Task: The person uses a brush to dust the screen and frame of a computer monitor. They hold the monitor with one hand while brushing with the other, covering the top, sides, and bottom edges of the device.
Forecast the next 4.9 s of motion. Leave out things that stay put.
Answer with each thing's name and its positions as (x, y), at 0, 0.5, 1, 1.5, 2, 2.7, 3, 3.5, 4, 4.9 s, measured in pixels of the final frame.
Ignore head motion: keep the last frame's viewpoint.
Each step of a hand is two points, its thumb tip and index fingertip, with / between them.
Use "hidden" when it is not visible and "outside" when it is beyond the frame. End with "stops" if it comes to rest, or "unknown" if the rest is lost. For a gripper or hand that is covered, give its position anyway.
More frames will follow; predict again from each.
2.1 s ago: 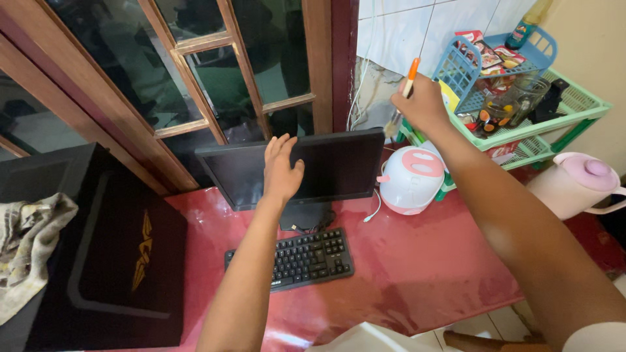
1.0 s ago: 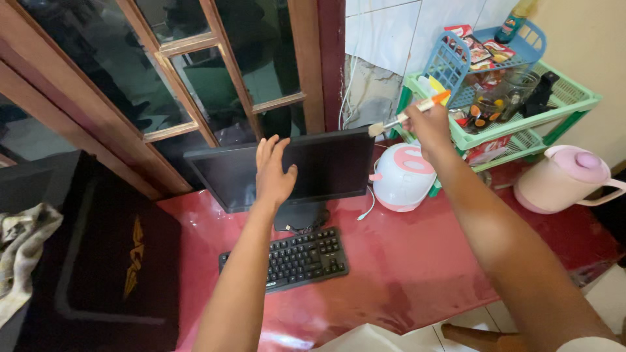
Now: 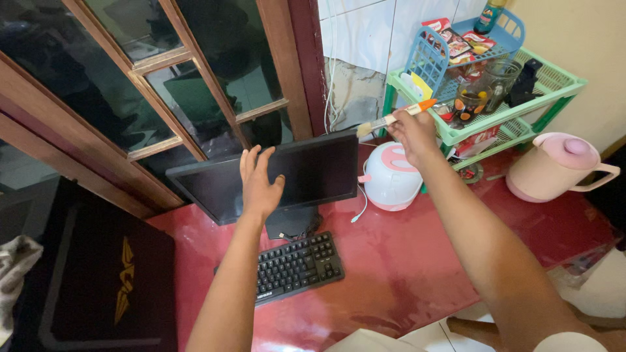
small paintbrush with orange-tipped handle: (396, 117) (402, 119) (378, 175) (375, 179) (373, 182) (374, 169) (371, 183) (369, 181) (372, 177) (368, 190)
right hand: (397, 116)/(398, 114) (402, 116)/(407, 114) (373, 172)/(382, 173) (370, 177)/(376, 176) (368, 181)/(374, 180) (370, 169)/(377, 170) (368, 179)/(377, 182) (364, 176)/(375, 180) (366, 173)/(375, 177) (364, 191)/(372, 195)

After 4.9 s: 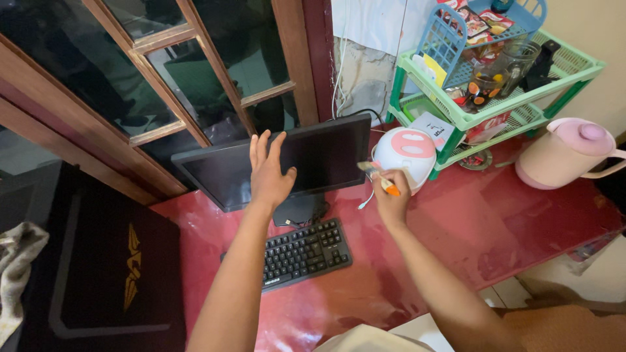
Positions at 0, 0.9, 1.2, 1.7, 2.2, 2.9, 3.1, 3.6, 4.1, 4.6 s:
small paintbrush with orange-tipped handle: (379, 178) (368, 195) (368, 196) (367, 198) (367, 197) (356, 197) (368, 194) (361, 195) (345, 197) (328, 201)
left hand: (292, 171)/(283, 134) (292, 173)/(282, 135) (291, 174)/(282, 135) (293, 174)/(283, 135) (292, 175)/(284, 134) (291, 176)/(282, 135) (290, 177)/(283, 135) (260, 175)/(252, 141) (221, 180)/(207, 149) (205, 186)/(190, 153)
right hand: (376, 179)/(384, 183) (366, 198)/(369, 191) (366, 199)/(370, 194) (366, 203)/(368, 196) (363, 200)/(366, 195) (354, 198)/(357, 196) (364, 195)/(367, 191) (358, 195)/(359, 191) (345, 197)/(346, 194) (327, 200)/(328, 198)

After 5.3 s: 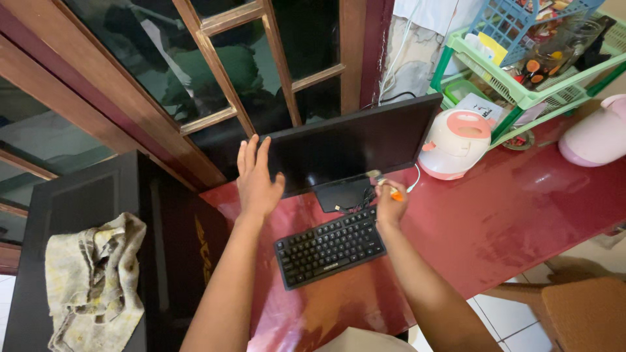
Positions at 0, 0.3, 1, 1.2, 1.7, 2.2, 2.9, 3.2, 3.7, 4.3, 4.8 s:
small paintbrush with orange-tipped handle: (385, 185) (371, 189) (390, 187) (378, 190) (346, 193) (350, 195) (341, 196) (331, 199) (320, 202) (305, 206) (288, 208)
left hand: (279, 176)/(267, 139) (279, 178)/(265, 139) (279, 180)/(265, 140) (279, 180)/(265, 139) (278, 181)/(265, 140) (278, 182)/(265, 141) (277, 181)/(265, 141) (277, 181)/(265, 141) (276, 179)/(265, 142) (251, 173)/(240, 144) (252, 165)/(242, 143)
right hand: (384, 183)/(385, 181) (369, 186)/(369, 185) (388, 185)/(390, 182) (376, 187)/(377, 185) (350, 190)/(348, 188) (350, 192)/(350, 190) (339, 194)/(340, 192) (331, 196)/(331, 194) (319, 199)/(319, 197) (302, 205)/(302, 203) (285, 211)/(285, 203)

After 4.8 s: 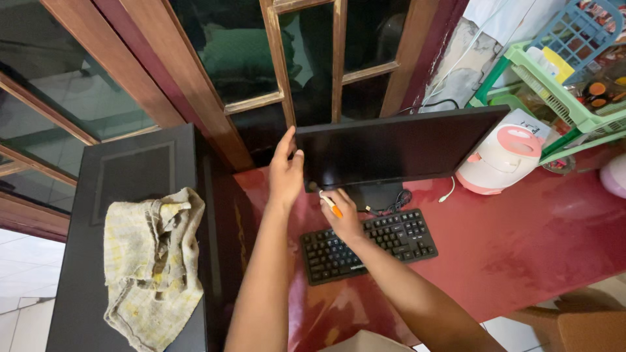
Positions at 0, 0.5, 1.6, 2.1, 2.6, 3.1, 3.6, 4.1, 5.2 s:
small paintbrush with orange-tipped handle: (327, 200) (321, 204) (326, 200) (343, 181) (371, 170) (387, 168) (342, 171) (355, 168) (372, 162)
right hand: (323, 203)/(324, 196) (318, 205)/(316, 195) (324, 201)/(321, 190) (339, 184)/(341, 172) (367, 169)/(371, 161) (384, 168)/(388, 160) (339, 172)/(340, 161) (350, 169)/(354, 156) (368, 163)/(371, 151)

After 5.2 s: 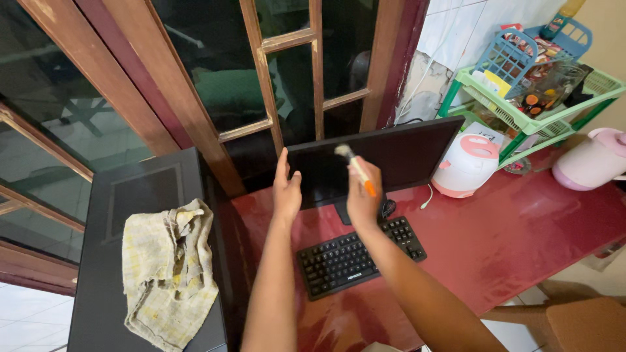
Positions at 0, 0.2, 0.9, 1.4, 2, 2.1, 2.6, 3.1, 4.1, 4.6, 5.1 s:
small paintbrush with orange-tipped handle: (358, 169) (363, 171) (377, 172) (363, 174) (392, 171) (406, 167) (413, 163) (421, 164) (455, 159) (436, 168) (459, 162)
left hand: (298, 174)/(285, 149) (298, 174)/(283, 150) (300, 175)/(283, 150) (301, 176)/(283, 151) (301, 176)/(283, 151) (300, 178)/(283, 152) (300, 177)/(282, 152) (298, 178)/(280, 152) (308, 168)/(297, 142) (333, 160)/(330, 136) (357, 159)/(355, 136)
right hand: (355, 170)/(357, 160) (357, 172)/(360, 161) (371, 172)/(377, 160) (358, 175)/(361, 163) (386, 172)/(392, 161) (400, 168)/(408, 157) (410, 166)/(413, 155) (441, 162)/(437, 149) (455, 165)/(455, 156) (444, 175)/(441, 166) (457, 175)/(457, 165)

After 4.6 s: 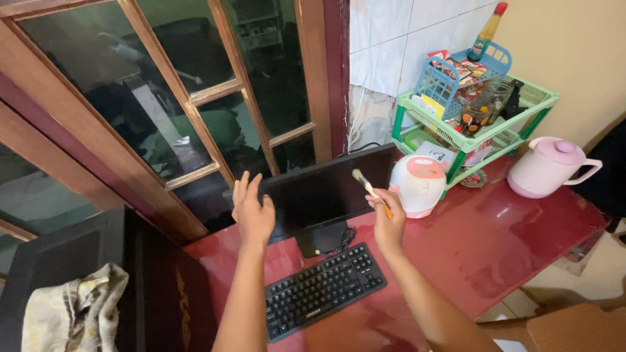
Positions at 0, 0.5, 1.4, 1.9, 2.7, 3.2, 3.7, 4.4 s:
small paintbrush with orange-tipped handle: (372, 193) (391, 186) (399, 194) (395, 195) (390, 210) (389, 217) (384, 219) (384, 215)
left hand: (265, 198)/(258, 175) (290, 194)/(285, 171) (310, 200)/(302, 169) stops
right hand: (380, 199)/(376, 190) (392, 198)/(390, 188) (401, 211)/(400, 197) (396, 211)/(394, 197) (392, 224)/(389, 211) (390, 226)/(388, 216) stops

